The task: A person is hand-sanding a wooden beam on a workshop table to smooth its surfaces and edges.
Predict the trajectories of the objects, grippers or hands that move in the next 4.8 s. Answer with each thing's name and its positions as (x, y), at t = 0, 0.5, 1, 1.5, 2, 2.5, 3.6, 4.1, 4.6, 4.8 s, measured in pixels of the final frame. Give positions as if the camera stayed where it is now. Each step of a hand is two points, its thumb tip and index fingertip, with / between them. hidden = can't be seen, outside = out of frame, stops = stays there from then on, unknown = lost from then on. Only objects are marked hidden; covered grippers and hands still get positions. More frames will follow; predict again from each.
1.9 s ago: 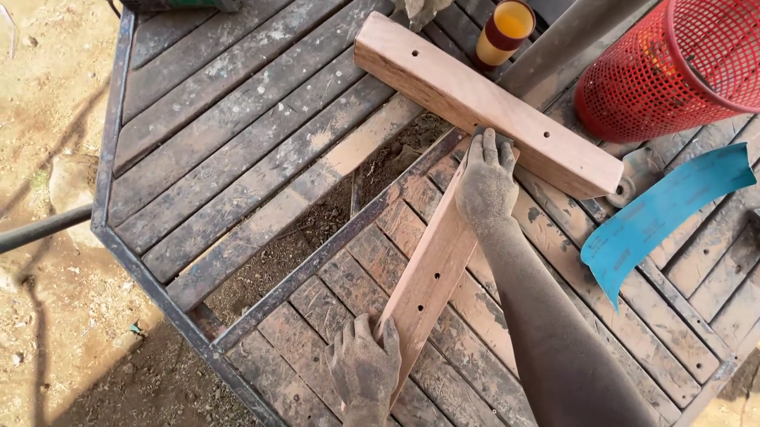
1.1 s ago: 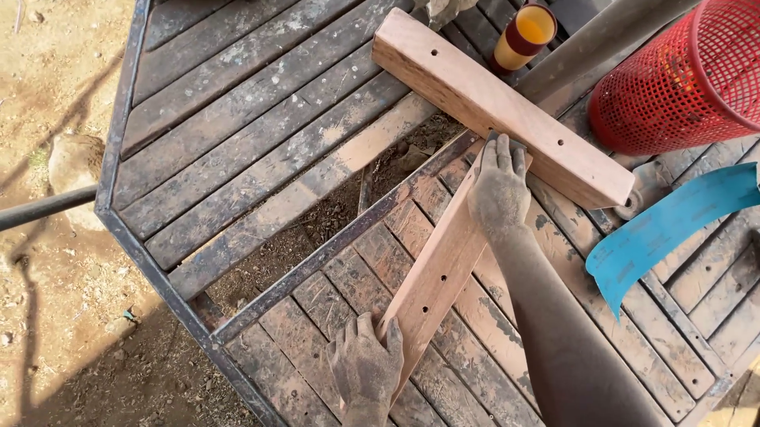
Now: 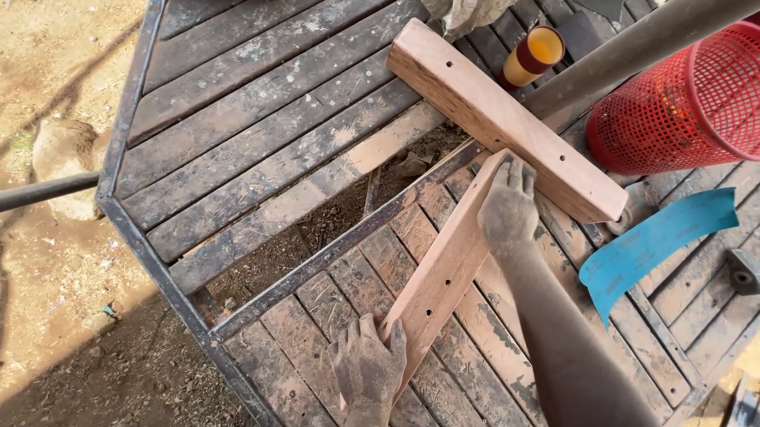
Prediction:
reddish wooden beam with two close-set holes: (446, 275) (448, 270) (452, 273) (452, 277) (444, 285) (436, 312) (453, 309) outside outside outside
small dark piece of sandpaper: hidden hidden hidden (466, 259) (472, 225) hidden outside outside (495, 409) (471, 371)
left hand: (394, 324)/(379, 323) (394, 324)/(375, 320) (394, 324)/(382, 322) (394, 323)/(382, 323) (386, 320)/(380, 323) outside (385, 418)/(341, 389) outside outside outside
right hand: (500, 202)/(508, 166) (506, 228)/(508, 188) (519, 213)/(525, 177) (474, 300)/(469, 255) (474, 266)/(475, 226) outside outside outside (501, 420)/(492, 390) (490, 388)/(481, 366)

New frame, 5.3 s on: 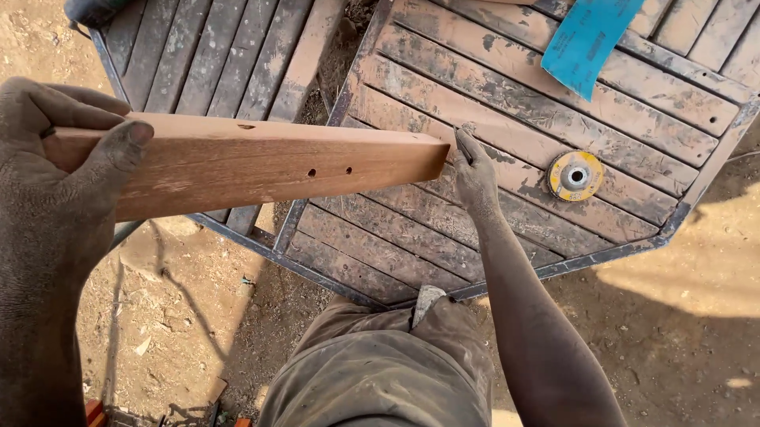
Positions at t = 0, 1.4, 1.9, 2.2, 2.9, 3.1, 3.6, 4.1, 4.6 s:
reddish wooden beam with two close-set holes: (279, 164) (270, 190) (289, 164) (318, 159) (406, 214) (381, 213) (364, 223) (357, 167) (365, 171)
small dark piece of sandpaper: (462, 149) (426, 139) (377, 128) (387, 135) (468, 193) (428, 211) (411, 238) (486, 194) (432, 169)
left hand: (144, 122)/(104, 120) (107, 192)/(96, 178) (157, 147)/(134, 139) (171, 119)/(191, 112) unknown
right hand: (457, 152)/(460, 131) (425, 160)/(425, 135) (371, 180)/(373, 143) (374, 186)/(388, 135) (439, 280)/(458, 197) (415, 298)/(445, 195) (386, 344)/(427, 231) (500, 209)/(497, 182) (424, 209)/(431, 158)

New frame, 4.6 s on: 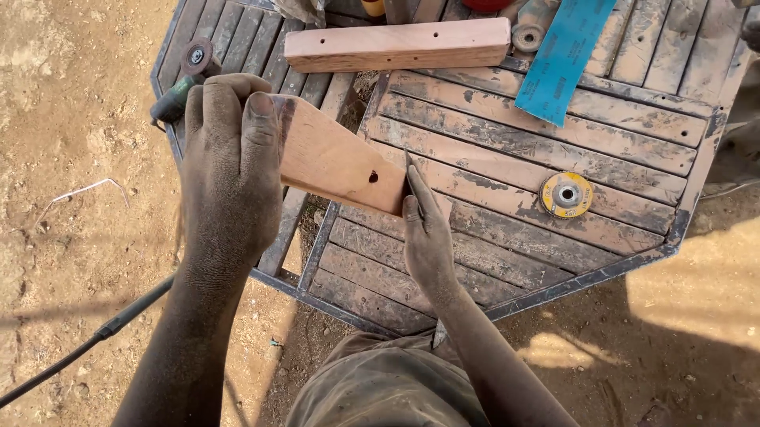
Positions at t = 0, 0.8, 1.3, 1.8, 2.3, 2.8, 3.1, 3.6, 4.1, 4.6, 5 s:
reddish wooden beam with two close-set holes: (354, 172) (368, 202) (315, 207) (294, 214) (297, 210) (295, 219) (313, 214) (372, 261) (367, 289) (338, 310) (289, 312)
small dark piece of sandpaper: (408, 172) (260, 127) (389, 198) (416, 199) (426, 203) (433, 199) (390, 203) (513, 260) (524, 365) (470, 283) (331, 262)
left hand: (255, 101)/(267, 100) (243, 126)/(252, 118) (194, 120)/(210, 165) (136, 129)/(184, 187) (138, 113)/(185, 181) (136, 130)/(179, 192) (166, 129)/(191, 175) (328, 246)/(316, 200) (347, 272)/(294, 170) (332, 317)/(276, 233) (226, 272)/(230, 219)
right hand: (403, 199)/(409, 167) (277, 205)/(277, 130) (386, 227)/(393, 198) (412, 225)/(416, 199) (418, 231)/(424, 207) (432, 220)/(436, 198) (388, 238)/(397, 206) (524, 258)/(511, 267) (518, 375)/(515, 356) (465, 305)/(461, 267) (340, 303)/(338, 246)

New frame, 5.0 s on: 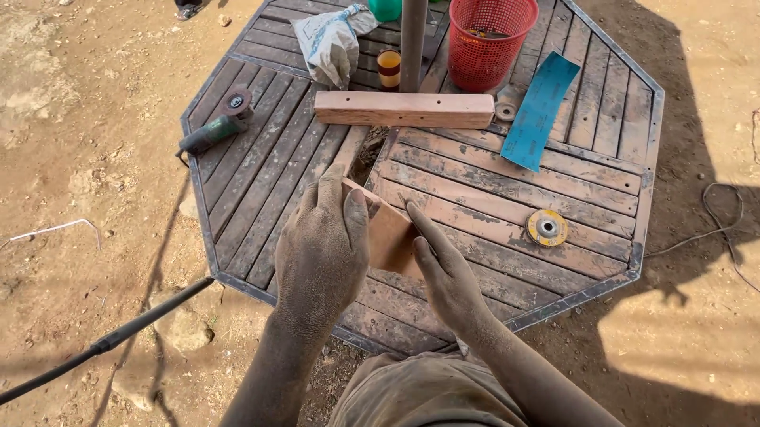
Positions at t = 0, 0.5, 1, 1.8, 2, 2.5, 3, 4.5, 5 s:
reddish wooden beam with two close-set holes: (387, 235) (365, 246) (345, 252) (334, 271) (340, 271) (399, 246) (395, 243) (420, 230) (542, 247)
small dark piece of sandpaper: (408, 211) (385, 221) (400, 241) (410, 238) (405, 251) (394, 225) (452, 258) (455, 265) (593, 296)
left hand: (356, 190)/(346, 166) (309, 198)/(308, 183) (248, 227)/(255, 213) (224, 270)/(223, 258) (234, 281)/(239, 253) (300, 198)/(318, 217) (290, 181)/(307, 210) (399, 181)/(400, 204) (603, 285)/(546, 206)
right hand: (417, 240)/(410, 203) (386, 248)/(383, 213) (401, 262)/(397, 239) (412, 258)/(412, 238) (412, 275)/(409, 251) (415, 255)/(403, 227) (457, 260)/(450, 252) (441, 274)/(441, 220) (562, 308)/(548, 213)

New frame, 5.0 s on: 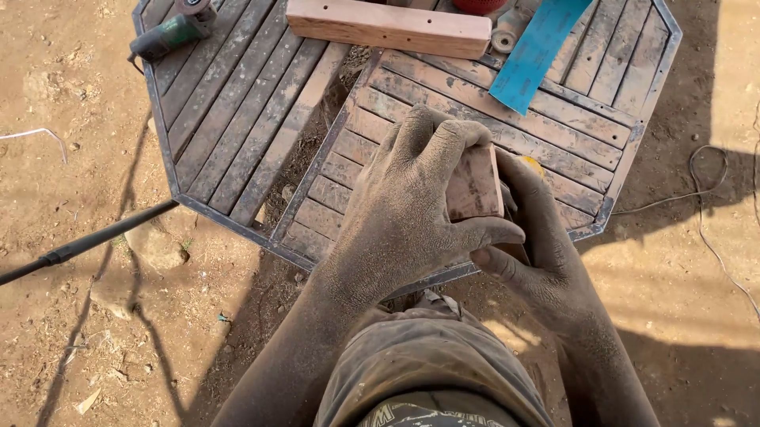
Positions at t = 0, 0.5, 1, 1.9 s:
reddish wooden beam with two close-set holes: (473, 187) (499, 162) (508, 152) (513, 139)
small dark piece of sandpaper: (513, 243) (560, 236) (551, 181) hidden
left hand: (524, 232)/(486, 143) (547, 160)/(501, 107) (506, 119)/(487, 102) (477, 92)/(498, 83)
right hand: (478, 253)/(488, 151) (522, 270)/(545, 164) (555, 192)/(531, 151) (550, 162)/(524, 99)

